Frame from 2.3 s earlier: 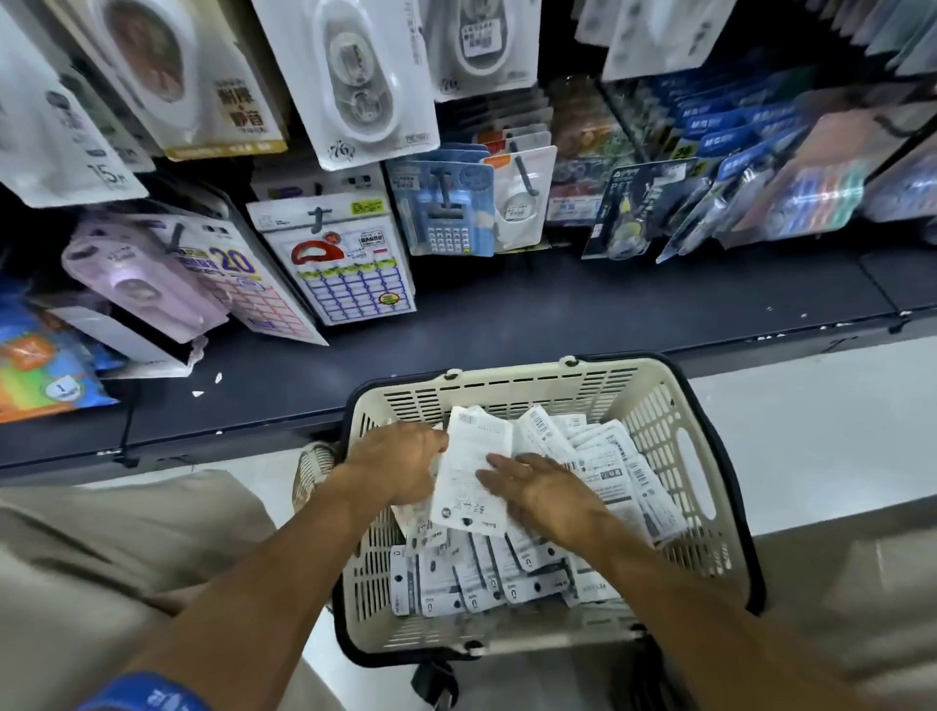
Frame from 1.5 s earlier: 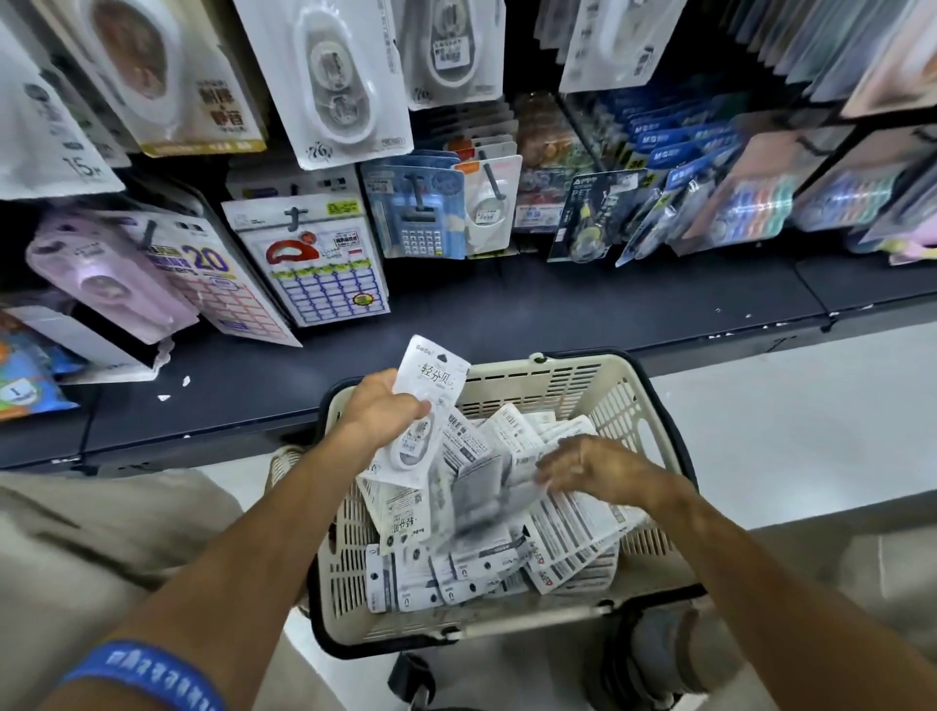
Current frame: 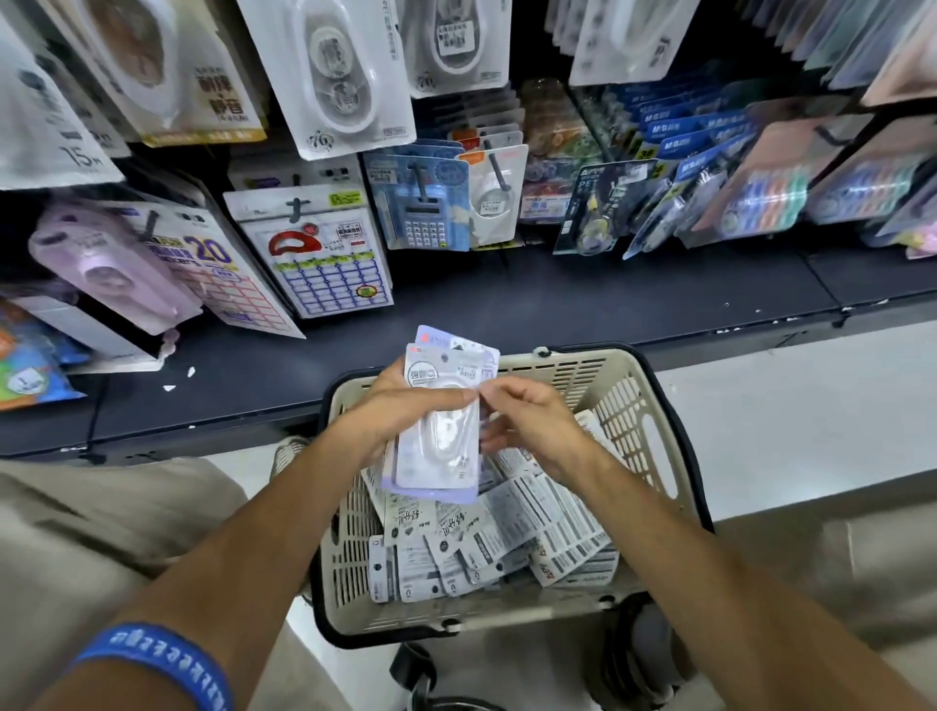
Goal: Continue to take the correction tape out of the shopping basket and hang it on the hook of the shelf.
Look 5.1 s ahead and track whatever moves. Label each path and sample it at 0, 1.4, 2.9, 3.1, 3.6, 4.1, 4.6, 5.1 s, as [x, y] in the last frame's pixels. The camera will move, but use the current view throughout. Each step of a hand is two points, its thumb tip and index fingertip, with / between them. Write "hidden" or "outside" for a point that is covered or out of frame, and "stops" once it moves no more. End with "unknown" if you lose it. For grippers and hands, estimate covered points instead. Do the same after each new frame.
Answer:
white M&G correction tape pack: hidden [397, 397] outside outside outside outside outside outside
white M&G correction tape pack: [439, 418] [358, 459] [211, 115] [225, 139] [402, 54] [462, 58] [473, 55] [480, 63]
purple 20m correction tape pack: [447, 340] [355, 486] [373, 141] [383, 157] [518, 182] [553, 142] [570, 114] [566, 128]
left hand: [478, 404]/[459, 377] [431, 390]/[384, 357] outside outside outside outside outside outside
right hand: [481, 399]/[470, 401] [498, 518]/[448, 483] outside outside outside outside outside [573, 16]/outside

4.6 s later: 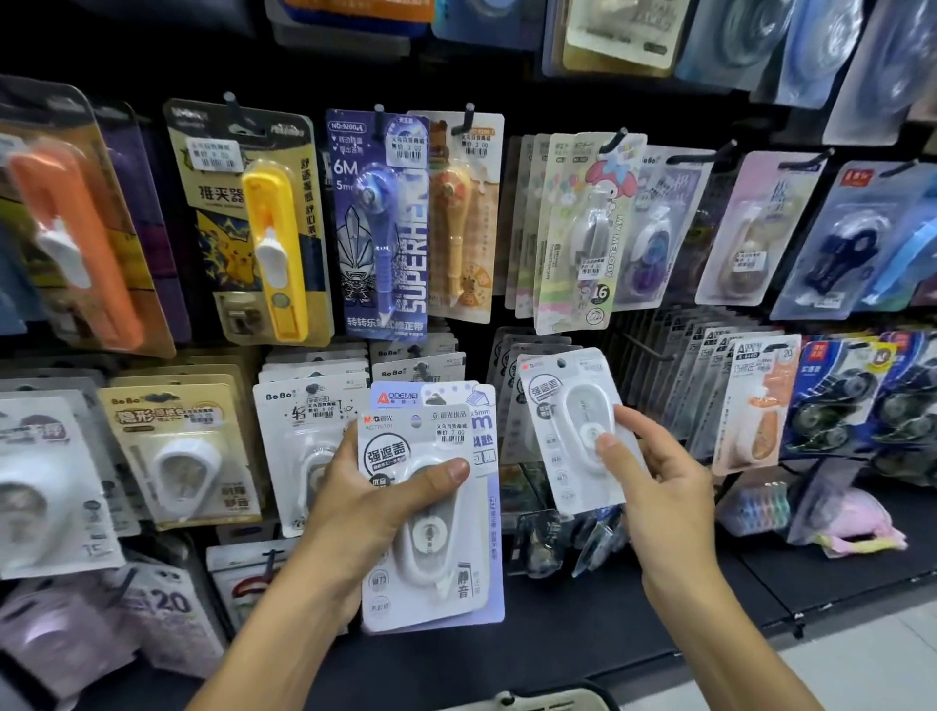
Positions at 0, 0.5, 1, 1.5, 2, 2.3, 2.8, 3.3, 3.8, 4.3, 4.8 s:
white BoBo correction tape pack: hidden hidden hidden [377, 443] [446, 495] [457, 494] [455, 494] [483, 480] [696, 435] [697, 415] [447, 458]
white M&G correction tape pack: [575, 430] [533, 405] [533, 405] hidden hidden hidden hidden hidden hidden hidden hidden
white M&G correction tape pack: [423, 517] [431, 518] [604, 424] [551, 411] stops
purple 20m correction tape pack: [493, 542] [492, 552] [440, 512] [449, 499] [642, 422] [691, 431] [633, 403] hidden hidden hidden hidden
left hand: [462, 484]/[425, 426] [470, 487]/[432, 434] [469, 494]/[427, 426] [481, 479]/[420, 434] [459, 483]/[441, 432] [467, 478]/[449, 430] [466, 474]/[450, 431] [478, 454]/[476, 421] [465, 489]/[442, 415] [458, 498]/[440, 425] [333, 482]/[341, 426]
right hand: [603, 434]/[611, 409] [483, 520]/[499, 465] [636, 436]/[644, 434] [477, 527]/[501, 451] [655, 441]/[668, 412] [718, 427]/[746, 437] [696, 478]/[714, 456] [517, 540]/[513, 505] [722, 466]/[716, 459] [720, 457]/[713, 439] [478, 490]/[471, 483]

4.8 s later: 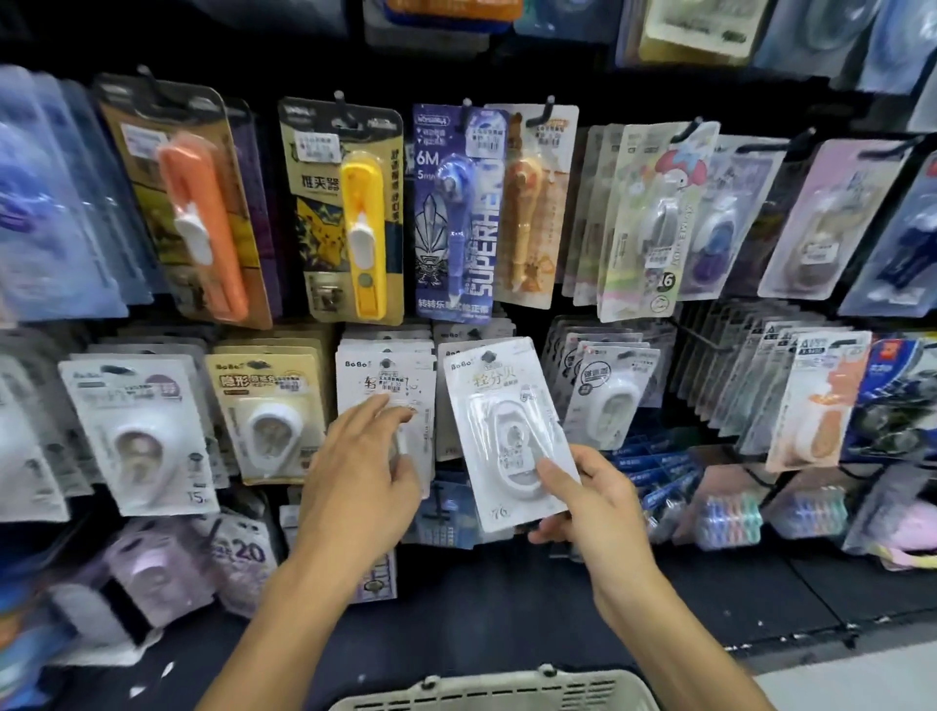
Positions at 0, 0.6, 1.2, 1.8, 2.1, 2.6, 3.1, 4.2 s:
white BoBo correction tape pack: [508, 432] [477, 457] stops
light blue correction tape pack: hidden hidden outside outside outside [426, 675] hidden outside
left hand: [402, 449]/[408, 399] outside outside outside outside [477, 674]/[485, 682] outside [433, 684]/outside
right hand: [535, 464]/[529, 457] outside outside outside outside outside outside outside

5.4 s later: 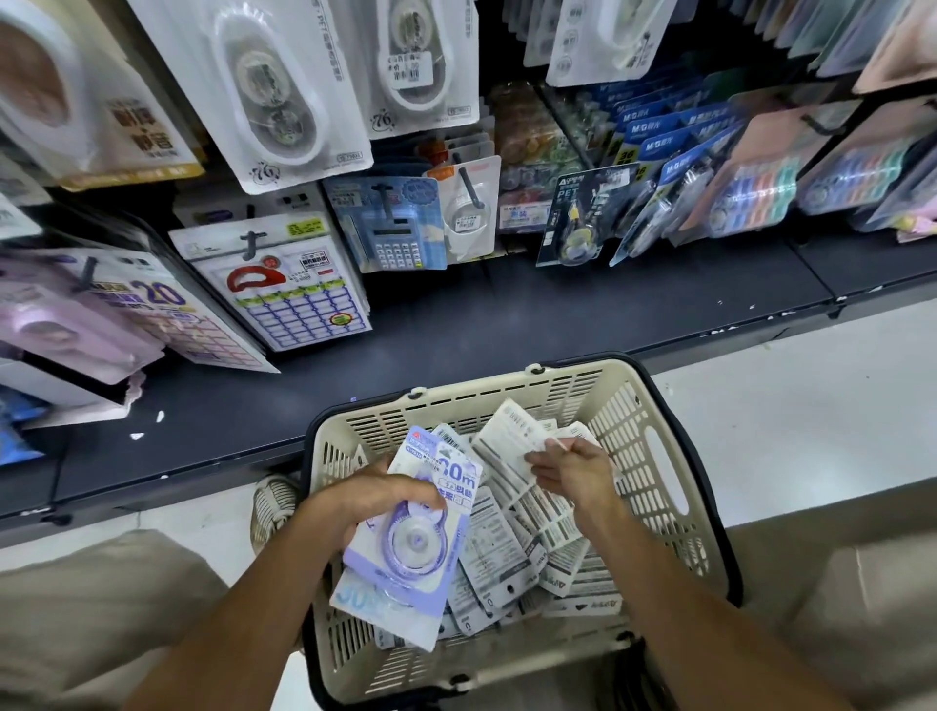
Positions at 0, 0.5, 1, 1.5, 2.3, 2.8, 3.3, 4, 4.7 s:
light blue correction tape pack: [384, 608] [431, 593] [460, 578] [473, 556] [418, 561] [423, 534] [311, 354] [570, 252] [572, 227]
purple 30m correction tape pack: [414, 520] [445, 512] [514, 441] [549, 411] hidden hidden hidden [449, 232] [529, 49]
pink correction tape pack: [521, 447] [514, 466] [454, 453] [485, 438] [468, 469] [470, 380] [359, 80] [578, 17] outside
pink correction tape pack: hidden hidden hidden hidden [584, 448] [655, 379] outside outside outside
left hand: [446, 513]/[445, 486] [469, 483]/[469, 448] [444, 413]/[476, 456] [490, 464]/[490, 451] [482, 492]/[460, 430] [492, 413]/[457, 328] [387, 150]/[354, 23] [619, 73]/outside [583, 62]/outside
right hand: [539, 448]/[537, 448] [532, 521]/[548, 516] [472, 538]/[484, 530] [563, 425]/[506, 441] [593, 456]/[585, 455] [671, 370]/[674, 380] [830, 45]/outside outside outside/[899, 6]

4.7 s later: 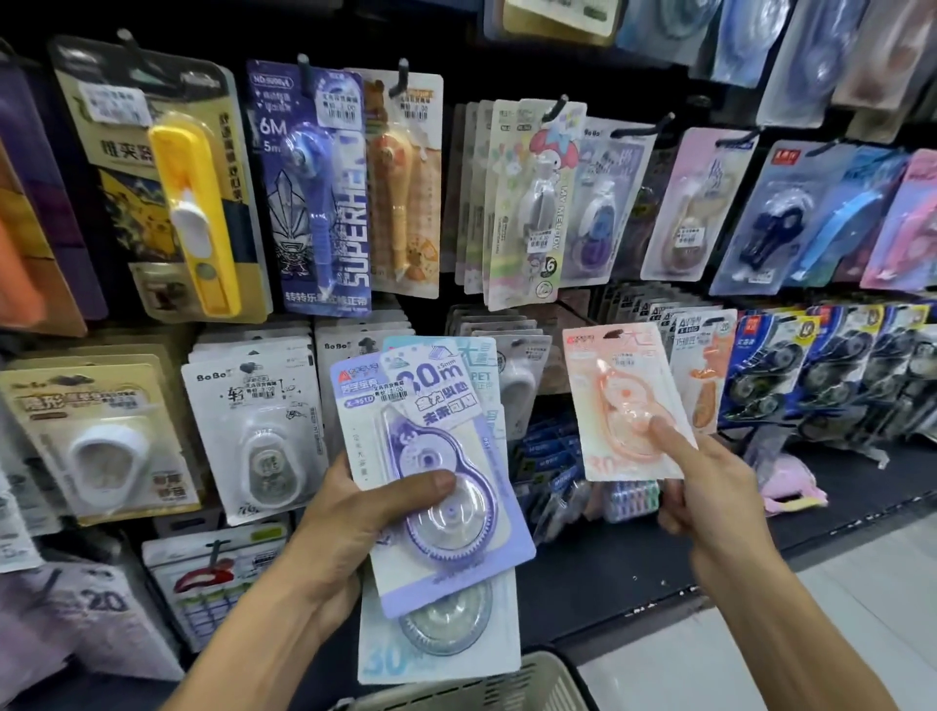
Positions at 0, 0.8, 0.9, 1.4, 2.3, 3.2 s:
light blue correction tape pack: [461, 352] [418, 373] [440, 372] [447, 369] [414, 423] [443, 440]
light blue correction tape pack: [439, 630] [451, 554] [444, 542] [454, 531] [622, 436] [577, 355]
purple 30m correction tape pack: [433, 476] [512, 435] [583, 401] [604, 394] [588, 336] hidden
pink correction tape pack: [628, 400] [584, 356] hidden hidden hidden hidden
left hand: [454, 509]/[445, 451] [476, 515]/[444, 429] [464, 507]/[432, 427] [461, 483]/[426, 422] [421, 447]/[409, 410] [458, 460]/[442, 423]
right hand: [649, 424]/[640, 432] [560, 449]/[558, 455] [614, 429]/[615, 437] [635, 437]/[653, 428] [658, 428]/[656, 420] [528, 480]/[537, 454]

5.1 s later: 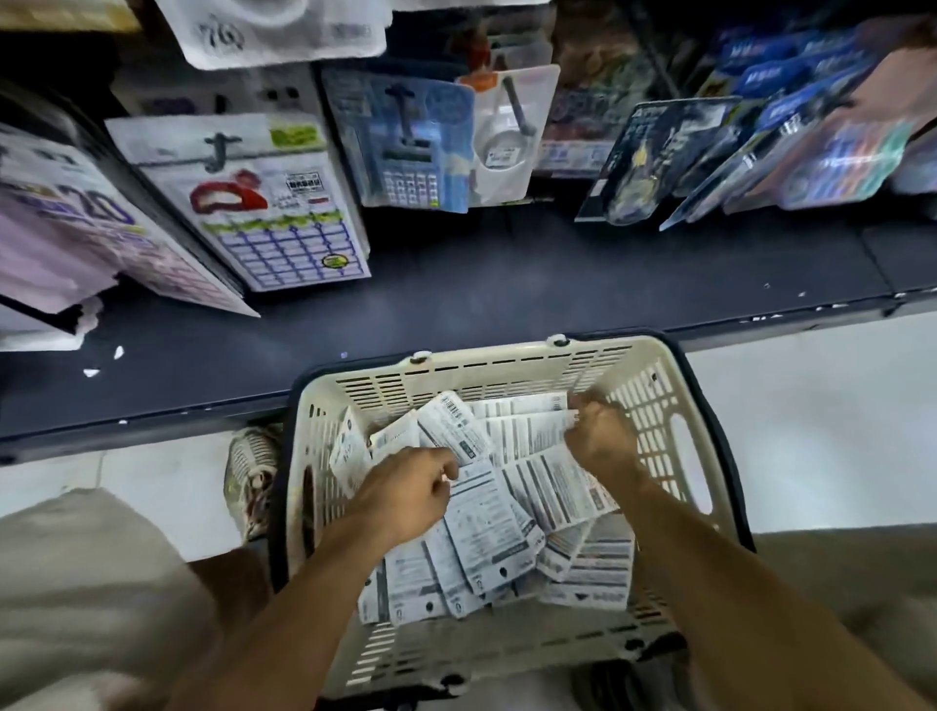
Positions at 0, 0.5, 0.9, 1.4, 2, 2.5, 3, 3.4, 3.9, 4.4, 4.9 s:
pink correction tape pack: hidden [507, 418] [448, 477] [439, 483] [455, 522] [481, 361] [464, 442] [457, 427] [448, 410] [438, 393] hidden
green correction tape pack: hidden [533, 544] [542, 522] [573, 497] [539, 497] [473, 477] [447, 522] [448, 504] [435, 505] [437, 484] [632, 175]
pink correction tape pack: hidden hidden hidden hidden hidden hidden [519, 487] [500, 457] [473, 484] [473, 470] [649, 290]
pink correction tape pack: hidden hidden hidden hidden hidden hidden hidden hidden [609, 557] [561, 554] [857, 272]
left hand: [444, 478]/[456, 473] [498, 448]/[491, 414] [410, 433]/[424, 429] [421, 424]/[429, 413] [489, 419]/[500, 445] [503, 468]/[475, 418] [471, 501]/[458, 480] [474, 437]/[470, 458] [479, 500]/[452, 460] [479, 489]/[455, 442] [687, 342]/[641, 241]
right hand: [573, 431]/[572, 407] [541, 374]/[522, 404] [532, 513]/[535, 492] [581, 489]/[558, 461] [527, 459]/[512, 444] [522, 431]/[526, 449] [538, 445]/[559, 445] [505, 534]/[472, 488] [602, 514]/[603, 515] [568, 501]/[566, 500] [907, 151]/[874, 185]

